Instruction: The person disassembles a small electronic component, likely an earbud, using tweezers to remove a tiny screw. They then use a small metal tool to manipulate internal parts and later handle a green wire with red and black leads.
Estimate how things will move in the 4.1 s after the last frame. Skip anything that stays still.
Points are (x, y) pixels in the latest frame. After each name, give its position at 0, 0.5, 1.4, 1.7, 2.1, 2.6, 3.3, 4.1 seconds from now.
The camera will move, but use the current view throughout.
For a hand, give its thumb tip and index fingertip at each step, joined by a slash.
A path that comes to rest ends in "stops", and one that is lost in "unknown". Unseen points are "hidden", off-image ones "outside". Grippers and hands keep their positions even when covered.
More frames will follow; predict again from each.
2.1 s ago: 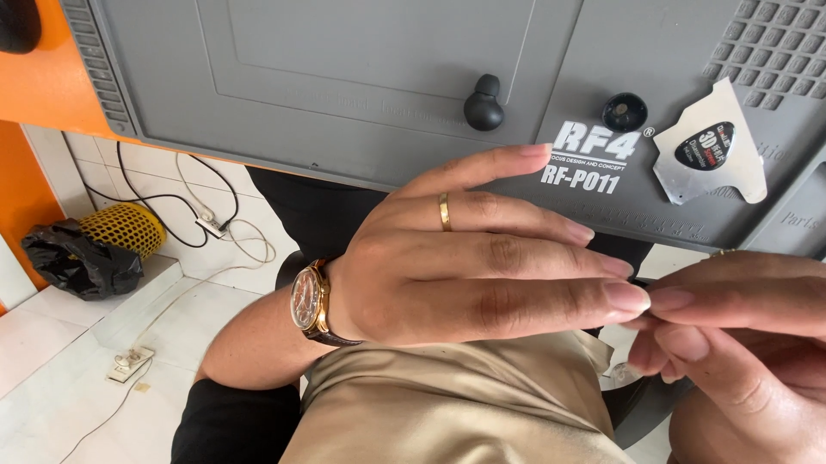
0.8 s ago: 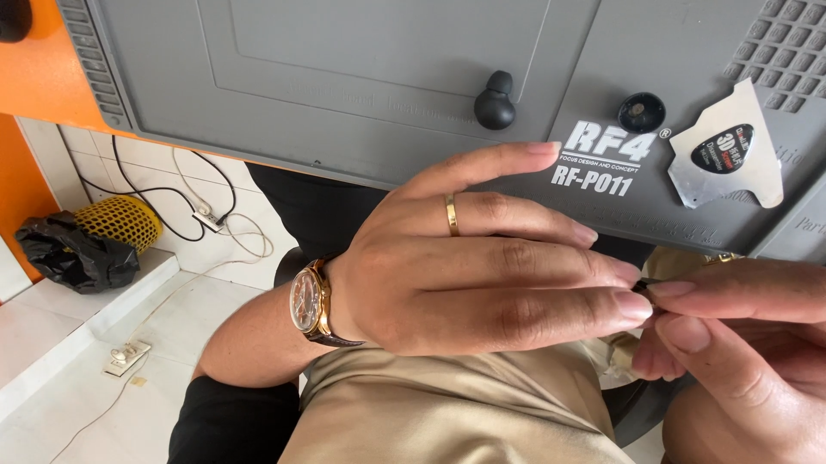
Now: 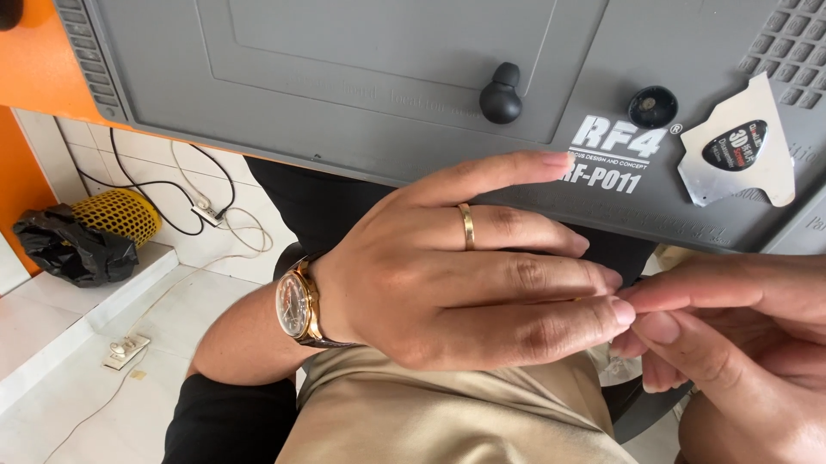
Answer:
opened black earbud with green circuit board and yellow-taped battery: hidden hidden (614, 311) (616, 311) (615, 324) (606, 320) (625, 311) (636, 340)
left hand: (574, 331)/(623, 317) (578, 322)/(603, 303) (575, 312)/(613, 281) (566, 306)/(611, 284) (572, 316)/(600, 302) (574, 315)/(601, 293) (597, 307)/(616, 284) (587, 334)/(599, 323)
right hand: (647, 311)/(628, 296) (631, 307)/(615, 293) (626, 311)/(630, 306) (630, 317)/(634, 305) (633, 325)/(628, 315) (618, 323)/(618, 312) (645, 316)/(649, 302) (662, 342)/(654, 327)

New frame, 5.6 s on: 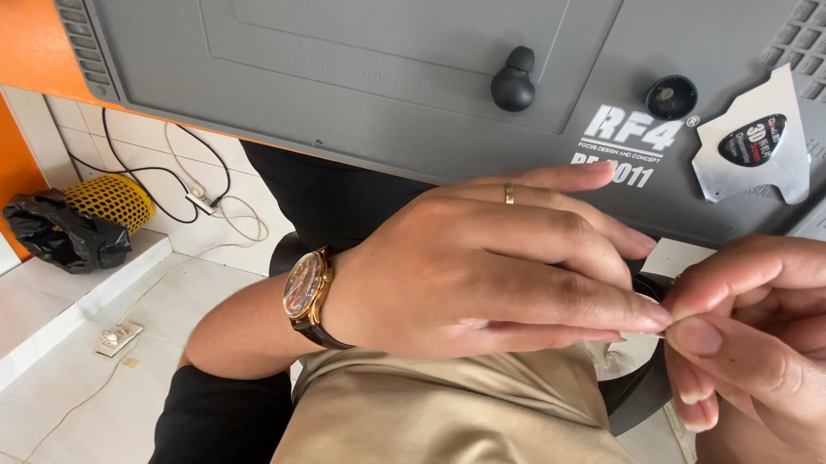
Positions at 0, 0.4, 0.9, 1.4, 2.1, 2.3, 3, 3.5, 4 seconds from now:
opened black earbud with green circuit board and yellow-taped battery: (652, 335) (617, 332) (612, 332) (615, 339) (613, 342) (611, 341) (611, 338) (607, 349) (607, 345)
left hand: (609, 331)/(653, 320) (598, 334)/(628, 322) (599, 344)/(620, 314) (598, 349)/(629, 326) (590, 344)/(627, 326) (591, 347)/(621, 327) (595, 351)/(622, 324) (591, 351)/(616, 336) (593, 353)/(617, 330)
right hand: (690, 325)/(678, 309) (669, 338)/(659, 320) (663, 347)/(659, 322) (677, 350)/(667, 321) (660, 348)/(653, 330) (658, 355)/(646, 330) (660, 361)/(646, 329) (659, 367)/(646, 349) (660, 374)/(648, 342)

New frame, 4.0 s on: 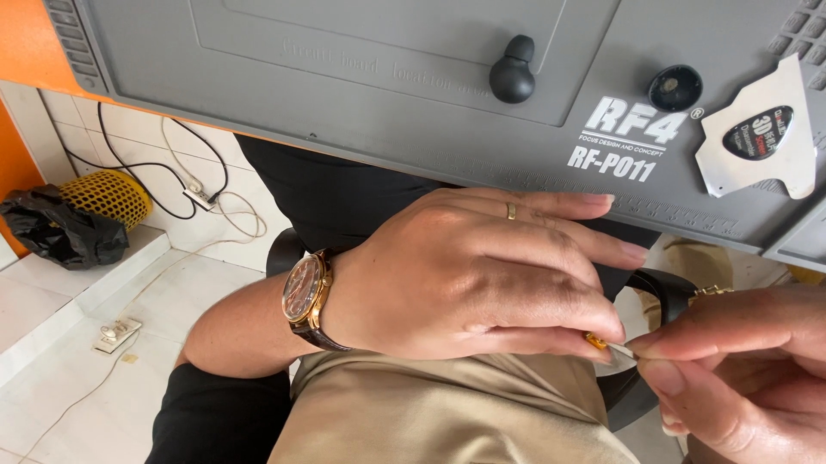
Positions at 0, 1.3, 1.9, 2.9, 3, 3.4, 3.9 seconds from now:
opened black earbud with green circuit board and yellow-taped battery: (607, 345) (625, 353) (606, 366) (599, 379) (602, 379) (613, 382) (626, 378)
left hand: (593, 354)/(617, 331) (593, 351)/(641, 344) (590, 372)/(624, 363) (589, 380)/(627, 377) (591, 380)/(623, 377) (604, 387)/(637, 374) (620, 389)/(649, 366)
right hand: (659, 374)/(648, 341) (677, 366)/(668, 340) (651, 370)/(638, 354) (631, 372)/(625, 373) (629, 369)/(624, 375) (641, 371)/(636, 369) (670, 373)/(650, 365)

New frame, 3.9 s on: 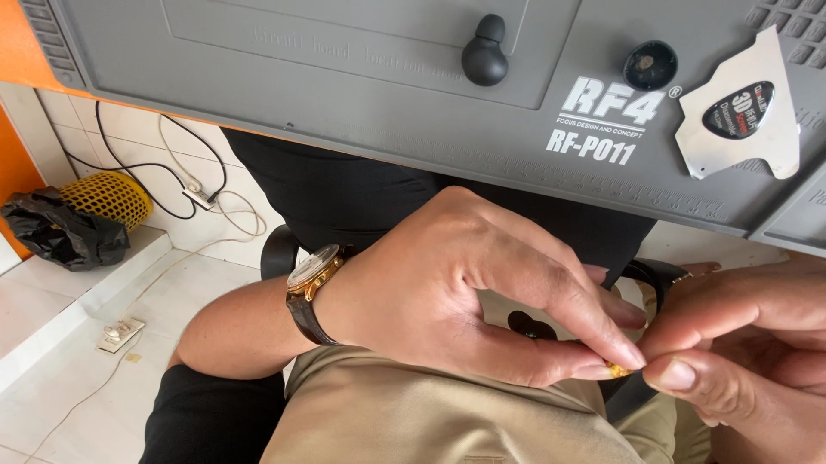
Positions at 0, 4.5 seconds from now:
right hand: (660, 364)/(641, 357) outside

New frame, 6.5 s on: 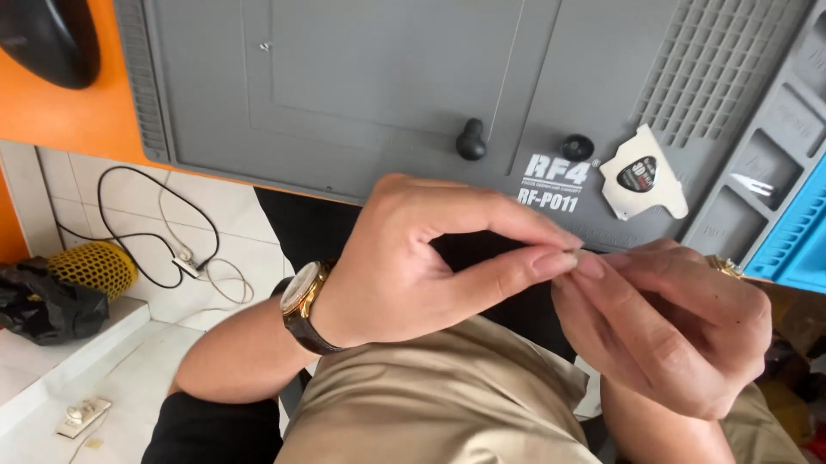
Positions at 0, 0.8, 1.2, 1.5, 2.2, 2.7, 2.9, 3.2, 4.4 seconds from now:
opened black earbud with green circuit board and yellow-taped battery: (572, 254) (520, 184) (503, 181) (488, 178) (490, 162) (496, 170) (499, 179) stops
left hand: (564, 273)/(569, 256) (521, 155)/(500, 167) (537, 145)/(520, 157) (451, 147)/(466, 138) (475, 158)/(475, 153) (480, 154)/(480, 150) (482, 158)/(473, 124) (499, 190)/(517, 167) (497, 253)/(524, 227)
right hand: (562, 250)/(596, 270) (568, 218)/(576, 217) (603, 223)/(605, 217) (573, 228)/(572, 217) (545, 178)/(542, 178) (553, 174)/(548, 182) (552, 185)/(550, 194) (552, 177)/(550, 192) outside

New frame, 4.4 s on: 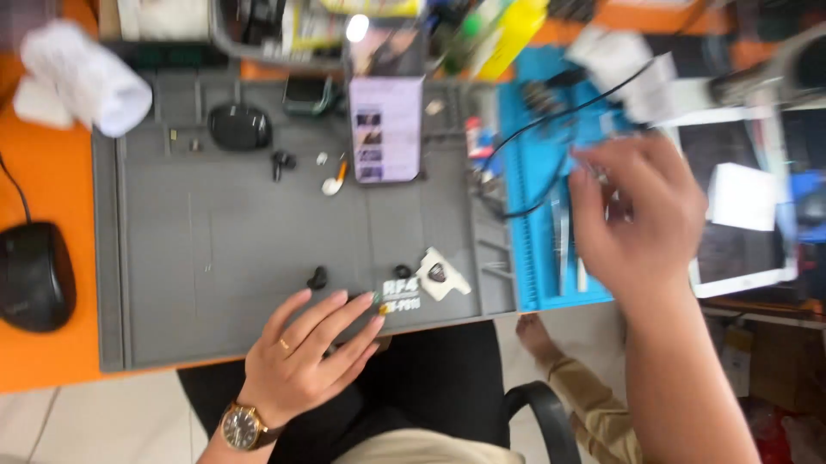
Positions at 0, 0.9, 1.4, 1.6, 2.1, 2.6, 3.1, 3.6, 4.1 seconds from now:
black charging case with cable attached: hidden hidden hidden hidden hidden (729, 194) (743, 208) (751, 235) (731, 207)
left hand: (374, 341)/(382, 318) (364, 327)/(375, 306) (364, 342)/(370, 316) (361, 341)/(363, 313) (342, 325)/(342, 305) (340, 325)/(341, 306) (345, 331)/(346, 310) (357, 335)/(355, 314) (363, 336)/(363, 315)
right hand: (589, 162)/(576, 160) outside (694, 160)/(685, 129) outside/(824, 244) (817, 221)/(816, 254) (724, 227)/(734, 234) (754, 237)/(747, 246) (781, 272)/(734, 288) (717, 238)/(712, 250)

